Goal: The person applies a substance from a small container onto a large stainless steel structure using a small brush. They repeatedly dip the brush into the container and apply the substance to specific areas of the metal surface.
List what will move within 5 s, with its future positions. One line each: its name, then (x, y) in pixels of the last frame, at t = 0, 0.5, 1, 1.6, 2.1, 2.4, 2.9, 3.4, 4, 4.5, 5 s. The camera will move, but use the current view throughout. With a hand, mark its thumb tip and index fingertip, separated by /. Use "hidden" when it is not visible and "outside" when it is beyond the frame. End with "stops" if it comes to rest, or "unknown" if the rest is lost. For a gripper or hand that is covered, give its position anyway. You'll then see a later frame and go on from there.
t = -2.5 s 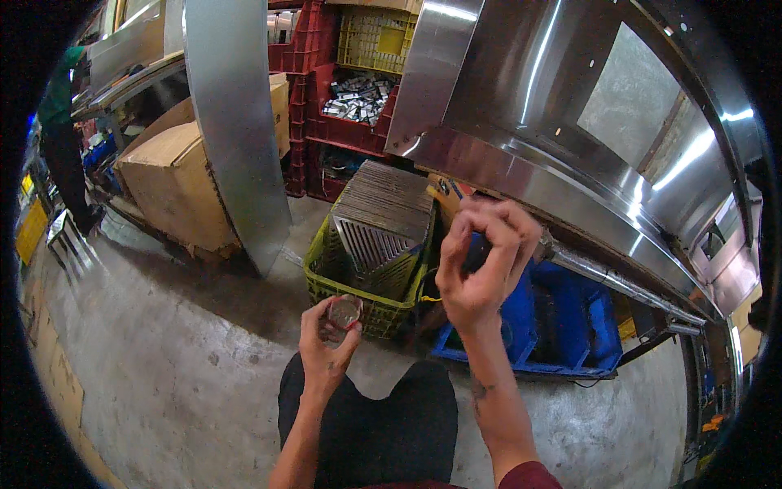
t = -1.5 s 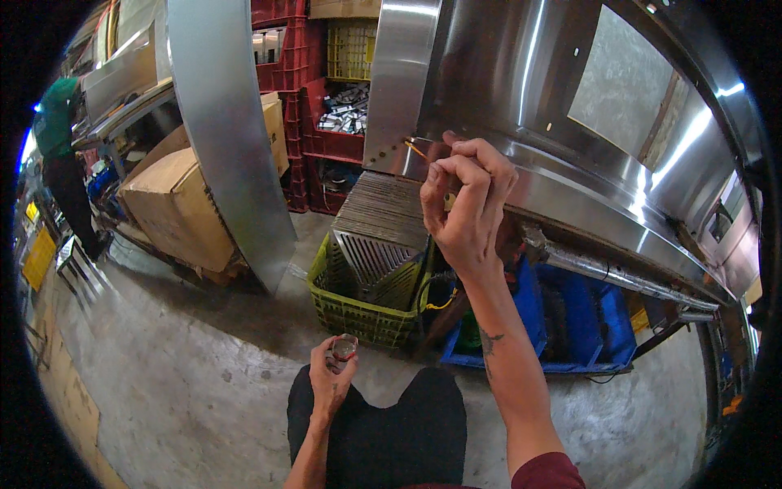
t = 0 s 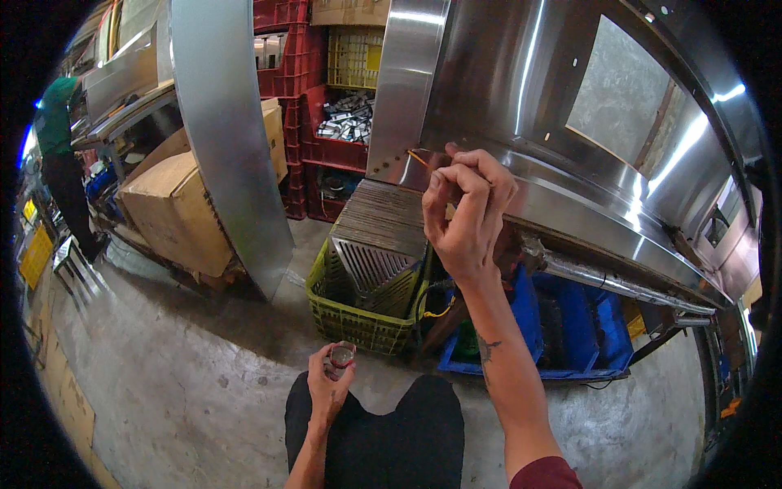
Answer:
small round container: (340, 358) (341, 357) (340, 358) (353, 340) (354, 337) (336, 349) stops
small thin yellow brush: (422, 160) (424, 161) (433, 175) (367, 338) (373, 319) (426, 205) (413, 173) (415, 171) (416, 171) (420, 177) (415, 170)
left hand: (351, 366)/(334, 345) (352, 367)/(335, 346) (351, 365)/(334, 345) (360, 354)/(342, 322) (362, 353)/(341, 323) (349, 355)/(328, 337) (347, 359)/(328, 341) stops
right hand: (430, 177)/(445, 169) (431, 177)/(445, 168) (439, 199)/(456, 190) (373, 341)/(373, 328) (387, 326)/(388, 312) (434, 225)/(445, 214) (422, 184)/(433, 174) (420, 183)/(431, 172) (419, 184)/(431, 170) (422, 193)/(436, 181) (420, 188)/(432, 172)

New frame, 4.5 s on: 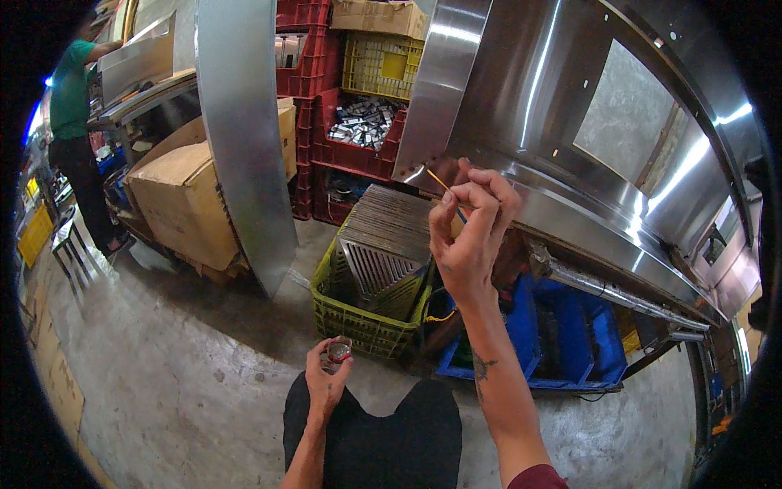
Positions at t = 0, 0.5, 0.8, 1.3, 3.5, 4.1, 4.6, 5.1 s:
small thin yellow brush: (440, 182) (436, 175) (444, 185) (368, 329) (424, 185) (423, 179) (424, 179) (380, 296)
right hand: (440, 198)/(456, 186) (438, 193)/(452, 178) (448, 205)/(462, 192) (378, 336)/(382, 323) (423, 202)/(441, 188) (426, 195)/(442, 183) (428, 195)/(441, 183) (388, 306)/(396, 292)

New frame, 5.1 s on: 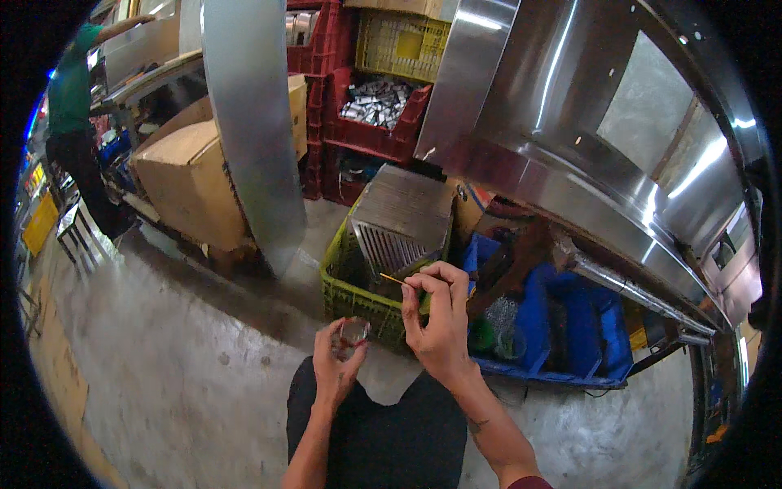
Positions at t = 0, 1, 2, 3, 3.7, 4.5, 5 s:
small round container: (352, 334) (356, 317) (351, 337) (351, 336) (350, 336) (363, 322) (354, 325)
small thin yellow brush: (397, 281) (404, 271) (437, 162) (438, 162) (442, 171) (377, 320) (412, 243)
left hand: (360, 345)/(342, 320) (367, 332)/(348, 303) (360, 347)/(344, 323) (361, 346)/(343, 323) (361, 346)/(342, 323) (369, 339)/(352, 304) (365, 338)/(345, 308)
right hand: (405, 292)/(414, 277) (414, 287)/(424, 274) (441, 177)/(454, 169) (442, 176)/(456, 168) (443, 190)/(458, 181) (383, 330)/(384, 315) (419, 263)/(427, 254)

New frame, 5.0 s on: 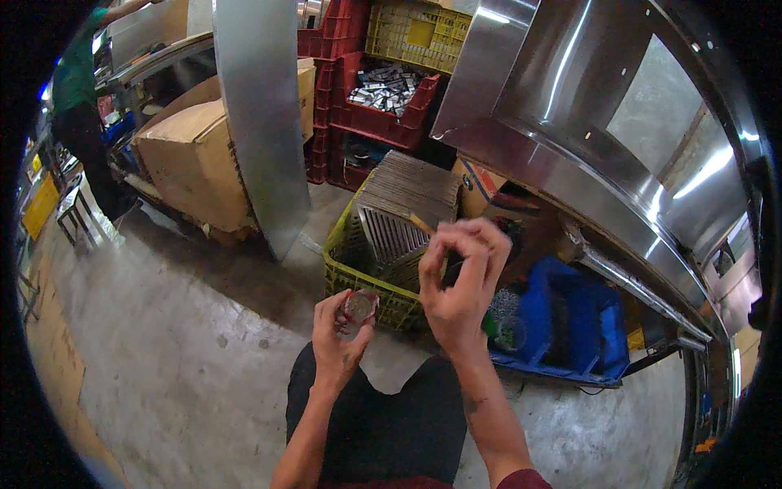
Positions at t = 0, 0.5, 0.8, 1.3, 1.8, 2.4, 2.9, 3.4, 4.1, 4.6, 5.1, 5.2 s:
small round container: (358, 309) (358, 324) (359, 327) (358, 328) (356, 328) (357, 329) (380, 283) (621, 197) hidden hidden hidden hidden
small thin yellow brush: (424, 225) (444, 152) (442, 149) (445, 153) (453, 147) (453, 196) (417, 264) (703, 236) hidden hidden hidden hidden
left hand: (368, 324)/(349, 292) (367, 336)/(349, 309) (367, 340)/(350, 314) (368, 340)/(349, 314) (364, 342)/(349, 315) (365, 340)/(349, 314) (387, 306)/(371, 263) (645, 267)/(600, 147) unknown
right hand: (430, 246)/(440, 237) (447, 168)/(464, 158) (447, 164)/(461, 155) (446, 171)/(463, 157) (450, 168)/(468, 153) (450, 216)/(472, 204) (427, 283)/(444, 260) (727, 271)/(721, 257) unknown

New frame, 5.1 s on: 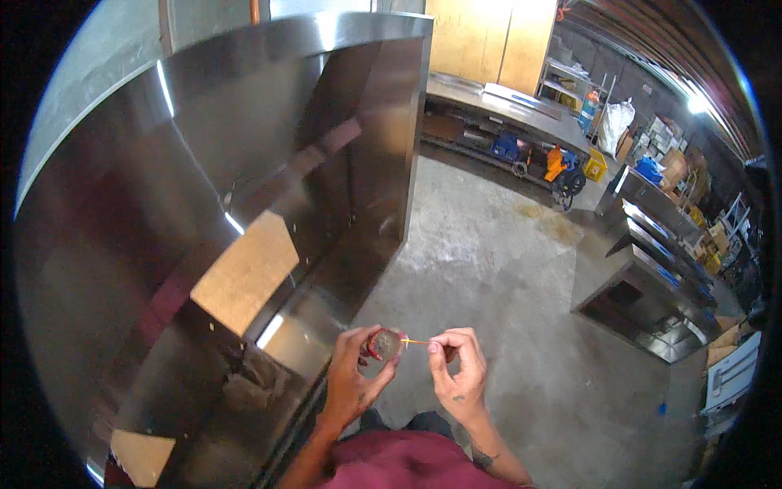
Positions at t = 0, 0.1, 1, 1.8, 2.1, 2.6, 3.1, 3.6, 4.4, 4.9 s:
small round container: (385, 345) (381, 316) (403, 206) (407, 205) (406, 207) (407, 208) (408, 206) (408, 168) (416, 170) (416, 176)
small thin yellow brush: (417, 342) (430, 286) (444, 29) (442, 29) (440, 29) (442, 30) (447, 32) (437, 125) (447, 99) (445, 31)
left hand: (393, 363)/(376, 328) (392, 332)/(375, 298) (420, 208)/(389, 199) (423, 206)/(395, 203) (422, 209)/(395, 205) (422, 211)/(395, 205) (422, 210)/(396, 203) (420, 177)/(398, 161) (428, 178)/(406, 162) (428, 182)/(404, 168)
right hand: (431, 346)/(437, 344) (444, 290)/(449, 289) (447, 35)/(451, 34) (446, 35)/(448, 35) (444, 35)/(447, 35) (446, 36)/(448, 36) (449, 39)/(451, 38) (443, 126)/(445, 120) (451, 106)/(460, 98) (444, 40)/(456, 39)

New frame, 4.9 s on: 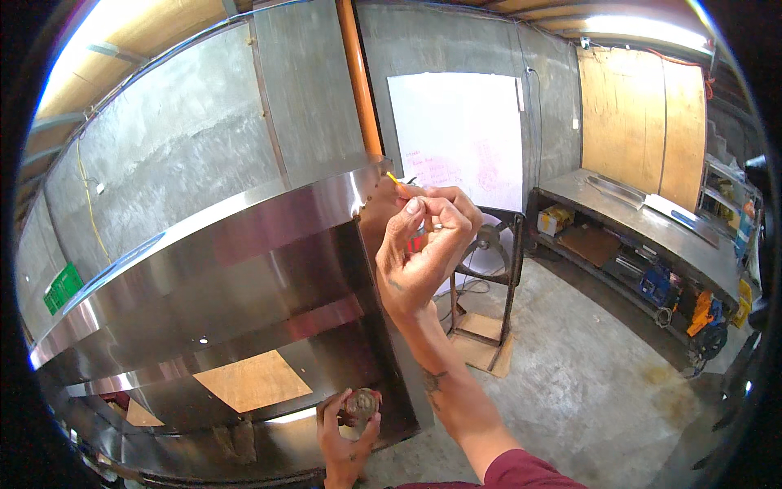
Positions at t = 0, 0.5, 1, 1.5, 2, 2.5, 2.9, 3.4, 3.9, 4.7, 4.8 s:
small round container: (359, 407) (359, 405) (359, 405) (360, 402) (363, 396) (386, 397) (390, 396) (397, 397) (386, 396) (376, 409) (376, 409)
small thin yellow brush: (397, 182) (394, 187) (393, 186) (399, 189) (397, 365) (412, 399) (407, 395) (407, 392) (432, 258) (400, 208) (399, 208)
left hand: (377, 418)/(347, 392) (375, 417)/(347, 392) (374, 415)/(346, 391) (374, 413)/(347, 388) (377, 410)/(347, 384) (399, 411)/(372, 382) (399, 410)/(378, 379) (403, 416)/(388, 382) (400, 408)/(374, 380) (391, 422)/(362, 395) (391, 423)/(362, 396)
right hand: (405, 202)/(421, 199) (407, 202)/(419, 197) (406, 204)/(417, 199) (410, 207)/(422, 202) (414, 371)/(419, 364) (426, 405)/(425, 395) (420, 401)/(419, 391) (420, 399)/(416, 387) (447, 277)/(458, 267) (411, 221)/(422, 210) (411, 223)/(422, 212)

